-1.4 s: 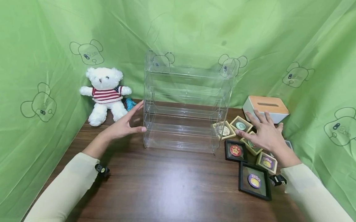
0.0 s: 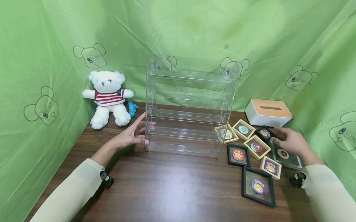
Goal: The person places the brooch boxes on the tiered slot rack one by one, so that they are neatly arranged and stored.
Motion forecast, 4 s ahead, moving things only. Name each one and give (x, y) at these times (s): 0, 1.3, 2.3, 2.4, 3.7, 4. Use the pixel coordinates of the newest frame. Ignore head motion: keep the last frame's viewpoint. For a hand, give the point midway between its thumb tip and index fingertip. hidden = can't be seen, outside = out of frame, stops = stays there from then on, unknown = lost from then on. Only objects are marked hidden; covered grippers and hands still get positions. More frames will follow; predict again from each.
gray brooch box with red flower badge: (284, 154) (286, 151) (282, 124) (282, 119) (234, 68) (212, 61)
right hand: (275, 133) (296, 141) (298, 115) (298, 110) (251, 53) (232, 46)

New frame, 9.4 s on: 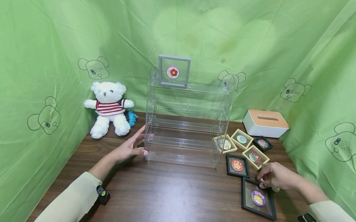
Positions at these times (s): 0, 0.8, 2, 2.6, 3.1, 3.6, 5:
large black brooch box with purple badge: (259, 198) (261, 195) (259, 180) (257, 163) (258, 145) (260, 124) (228, 65)
right hand: (260, 186) (262, 183) (263, 167) (267, 155) (271, 140) (277, 120) (247, 62)

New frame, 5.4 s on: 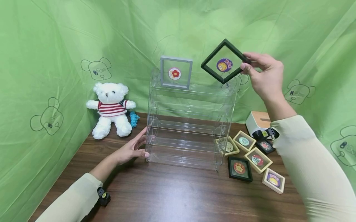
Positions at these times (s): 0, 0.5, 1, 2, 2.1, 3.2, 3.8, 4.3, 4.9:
large black brooch box with purple badge: (225, 62) (218, 75) stops
right hand: (243, 59) (232, 64) (228, 64) (240, 68) (242, 71) (234, 125) (229, 139) stops

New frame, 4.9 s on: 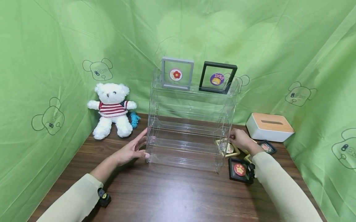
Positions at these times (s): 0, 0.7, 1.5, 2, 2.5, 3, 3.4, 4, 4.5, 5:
beige brooch box with cream badge: (228, 148) (229, 144) (242, 137) (255, 131) (252, 121) (239, 111) (226, 99) (218, 94) (213, 102) (211, 104)
right hand: (229, 140) (232, 136) (248, 130) (264, 123) (263, 113) (251, 102) (239, 92) (230, 90) (222, 96) (221, 96)

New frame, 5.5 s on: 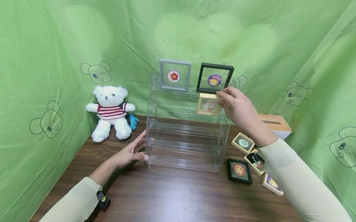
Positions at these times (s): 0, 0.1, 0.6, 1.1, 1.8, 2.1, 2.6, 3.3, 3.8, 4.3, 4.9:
beige brooch box with mint green badge: (244, 143) (244, 143) (244, 143) (244, 143) (244, 143) (244, 143) (242, 144) (237, 145) (235, 143) (236, 141) (240, 134)
right hand: (217, 97) (218, 97) (232, 94) (240, 110) (238, 131) (238, 135) (237, 137) (237, 139) (240, 139) (242, 137) (247, 129)

